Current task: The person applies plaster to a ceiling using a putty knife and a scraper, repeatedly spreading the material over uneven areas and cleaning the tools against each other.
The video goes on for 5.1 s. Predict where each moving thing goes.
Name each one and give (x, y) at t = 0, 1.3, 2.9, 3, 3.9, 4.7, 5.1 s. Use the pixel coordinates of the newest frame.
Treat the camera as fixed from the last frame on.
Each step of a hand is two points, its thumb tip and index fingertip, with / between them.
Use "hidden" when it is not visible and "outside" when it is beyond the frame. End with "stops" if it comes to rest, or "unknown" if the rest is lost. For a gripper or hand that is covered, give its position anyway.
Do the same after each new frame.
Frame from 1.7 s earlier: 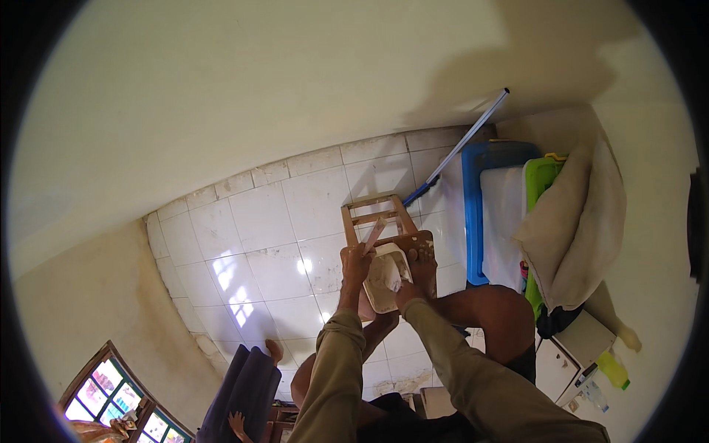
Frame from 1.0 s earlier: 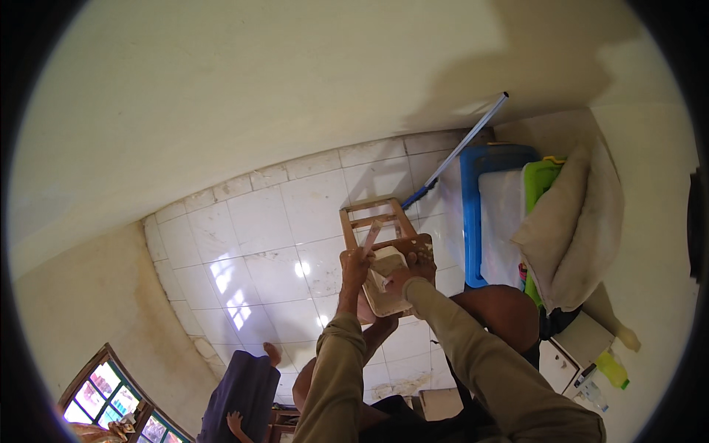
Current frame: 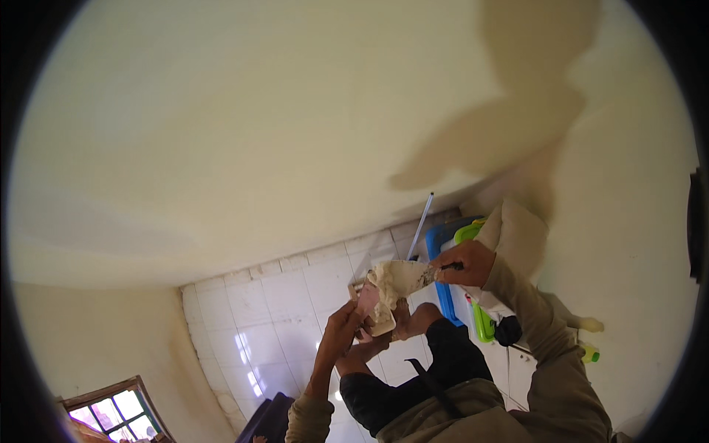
wide metal putty knife: (419, 274) (668, 146) hidden hidden hidden hidden hidden
narrow pink scraper: (364, 303) hidden (305, 357) (304, 355) hidden (288, 299) (264, 322)

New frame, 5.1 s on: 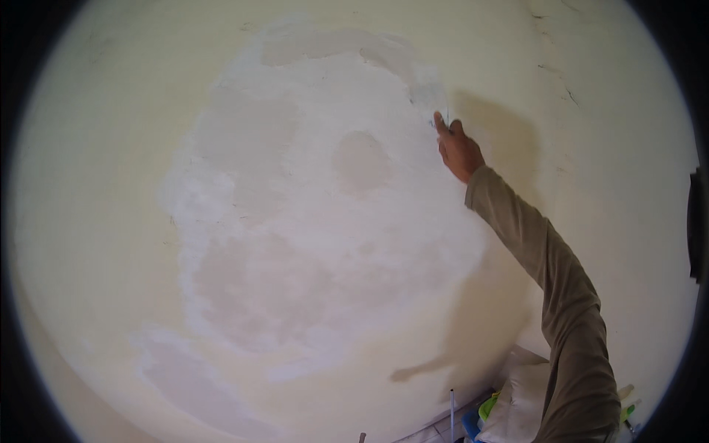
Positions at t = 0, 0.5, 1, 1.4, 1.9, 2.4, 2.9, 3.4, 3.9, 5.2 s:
wide metal putty knife: (435, 113) (397, 71) (427, 99) (455, 173) (406, 73) (451, 186) (442, 308) (422, 328) (433, 354) (395, 150)
narrow pink scraper: (362, 439) (369, 433) (366, 435) (376, 440) (370, 439) outside (390, 361) (391, 364) (386, 359) (342, 435)
left hand: outside outside/(367, 440) outside outside outside outside (385, 367)/(393, 373) (386, 372)/(396, 374) (384, 376)/(384, 358) outside/(341, 442)
right hand: (443, 141)/(437, 117) (418, 82)/(400, 70) (449, 122)/(432, 106) (465, 200)/(460, 177) (423, 86)/(411, 77) (461, 209)/(455, 189) (464, 323)/(447, 312) (449, 331)/(434, 322) (461, 354)/(451, 362) (410, 185)/(402, 160)

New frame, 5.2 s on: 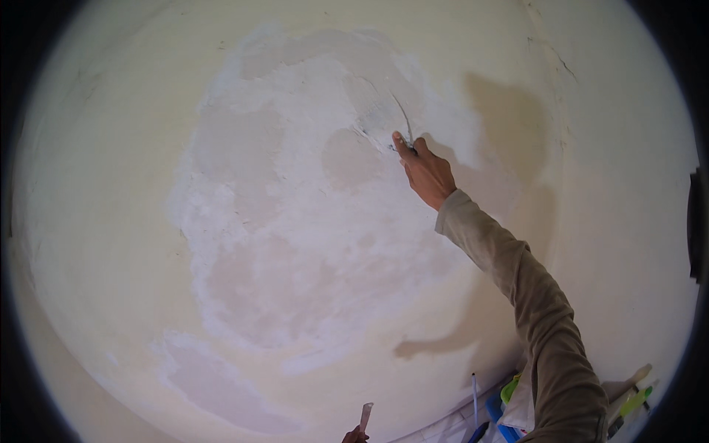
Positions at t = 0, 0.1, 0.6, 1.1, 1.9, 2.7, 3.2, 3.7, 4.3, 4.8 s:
wide metal putty knife: (391, 131) (402, 142) (414, 130) (368, 106) (309, 105) (254, 188) (342, 305) (357, 330) (348, 346) (353, 371)
narrow pink scraper: (364, 420) (363, 420) (364, 432) (360, 424) (312, 436) (263, 412) (292, 365) (311, 369) (311, 376) (300, 369)
left hand: (362, 436)/(363, 428) (361, 438)/(362, 429) outside (357, 440)/(358, 433) outside (257, 421)/(262, 417) (284, 372)/(296, 382) (301, 380)/(314, 387) (302, 386)/(312, 394) (281, 385)/(288, 368)
right hand: (409, 162)/(399, 138) (415, 175)/(407, 151) (447, 146)/(419, 134) (405, 102)/(373, 102) (333, 123)/(316, 105) (264, 214)/(258, 195) (363, 324)/(352, 311) (389, 333)/(370, 325) (380, 342)/(362, 335) (376, 377)/(365, 385)

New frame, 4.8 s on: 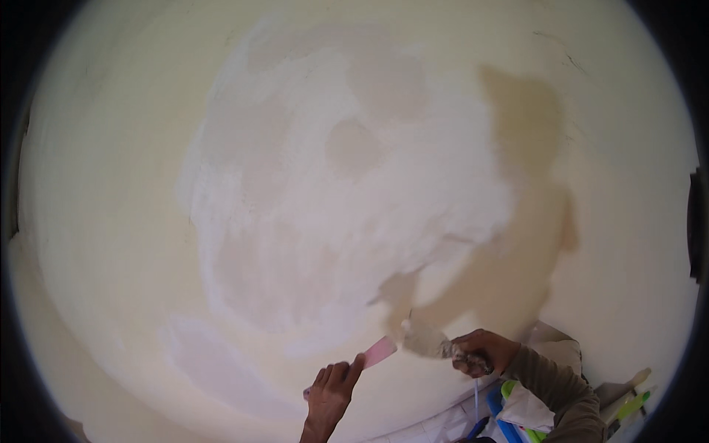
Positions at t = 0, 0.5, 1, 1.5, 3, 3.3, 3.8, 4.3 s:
wide metal putty knife: (438, 344) (430, 106) (470, 133) (404, 158) (432, 63) (420, 120) (409, 85) (401, 82)
narrow pink scraper: (371, 357) (364, 402) (363, 431) (360, 422) (364, 426) (367, 430) (371, 429) (378, 435)
left hand: (348, 379)/(360, 357) (356, 423)/(359, 410) outside/(365, 441) (358, 440)/(361, 431) outside/(363, 436) outside/(365, 440) outside/(372, 441) outside
right hand: (463, 345)/(451, 357) (446, 136)/(436, 111) (470, 163)/(470, 137) (408, 188)/(407, 159) (439, 81)/(433, 70) (434, 147)/(427, 129) (419, 108)/(413, 93) (443, 75)/(409, 74)

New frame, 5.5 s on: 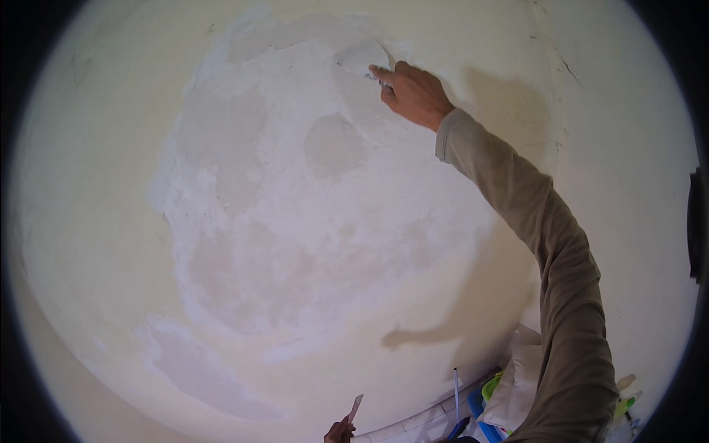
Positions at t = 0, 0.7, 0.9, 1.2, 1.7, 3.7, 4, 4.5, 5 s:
wide metal putty knife: (372, 65) (451, 174) (411, 134) (395, 144) (407, 155) (464, 159) (423, 125) (429, 115) (417, 232)
narrow pink scraper: (353, 412) (366, 428) (368, 421) (369, 418) (363, 425) (372, 441) (374, 440) (373, 441) (364, 437)
left hand: (347, 429)/(351, 419) (360, 442)/(364, 436) (363, 437)/(365, 429) (365, 435)/(366, 426) (361, 440)/(362, 432) outside outside outside outside
right hand: (388, 88)/(377, 71) (465, 205)/(457, 179) (432, 165)/(420, 140) (409, 182)/(401, 153) (416, 192)/(413, 158) (453, 201)/(456, 168) (418, 161)/(425, 127) (424, 159)/(429, 122) (442, 272)/(427, 243)

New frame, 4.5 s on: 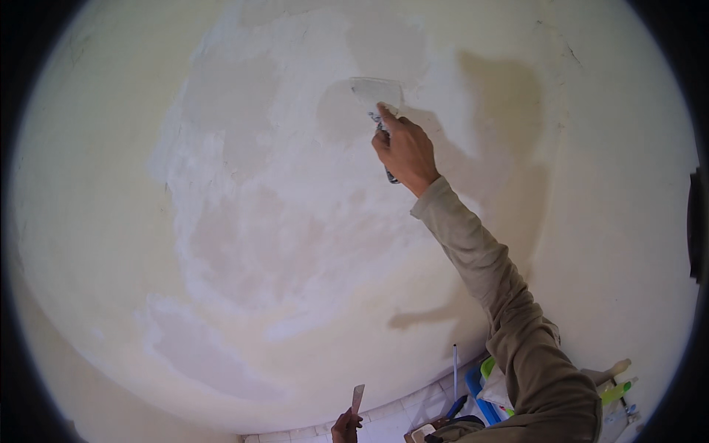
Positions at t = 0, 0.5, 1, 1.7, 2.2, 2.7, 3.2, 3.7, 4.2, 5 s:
wide metal putty knife: (381, 105) (368, 200) (353, 262) (355, 274) (369, 292) (374, 284) (366, 291) (375, 275) (371, 297) (394, 333)
narrow pink scraper: (357, 402) (346, 394) (310, 330) (324, 325) (319, 326) (319, 327) (320, 330) (325, 331) (336, 338) (340, 336)
left hand: (354, 420)/(357, 417) (350, 406)/(355, 408) (303, 345)/(319, 356) (311, 342)/(325, 354) (310, 342)/(324, 356) (311, 345)/(325, 358) (313, 346)/(326, 359) (313, 348)/(326, 360) (321, 353)/(333, 363) (323, 360)/(325, 338)
right hand: (379, 142)/(382, 111) (390, 232)/(378, 209) (382, 277)/(361, 268) (388, 277)/(369, 270) (395, 294)/(377, 288) (395, 289)/(379, 281) (398, 290)/(380, 279) (408, 280)/(389, 271) (395, 286)/(384, 297) (423, 327)/(414, 331)

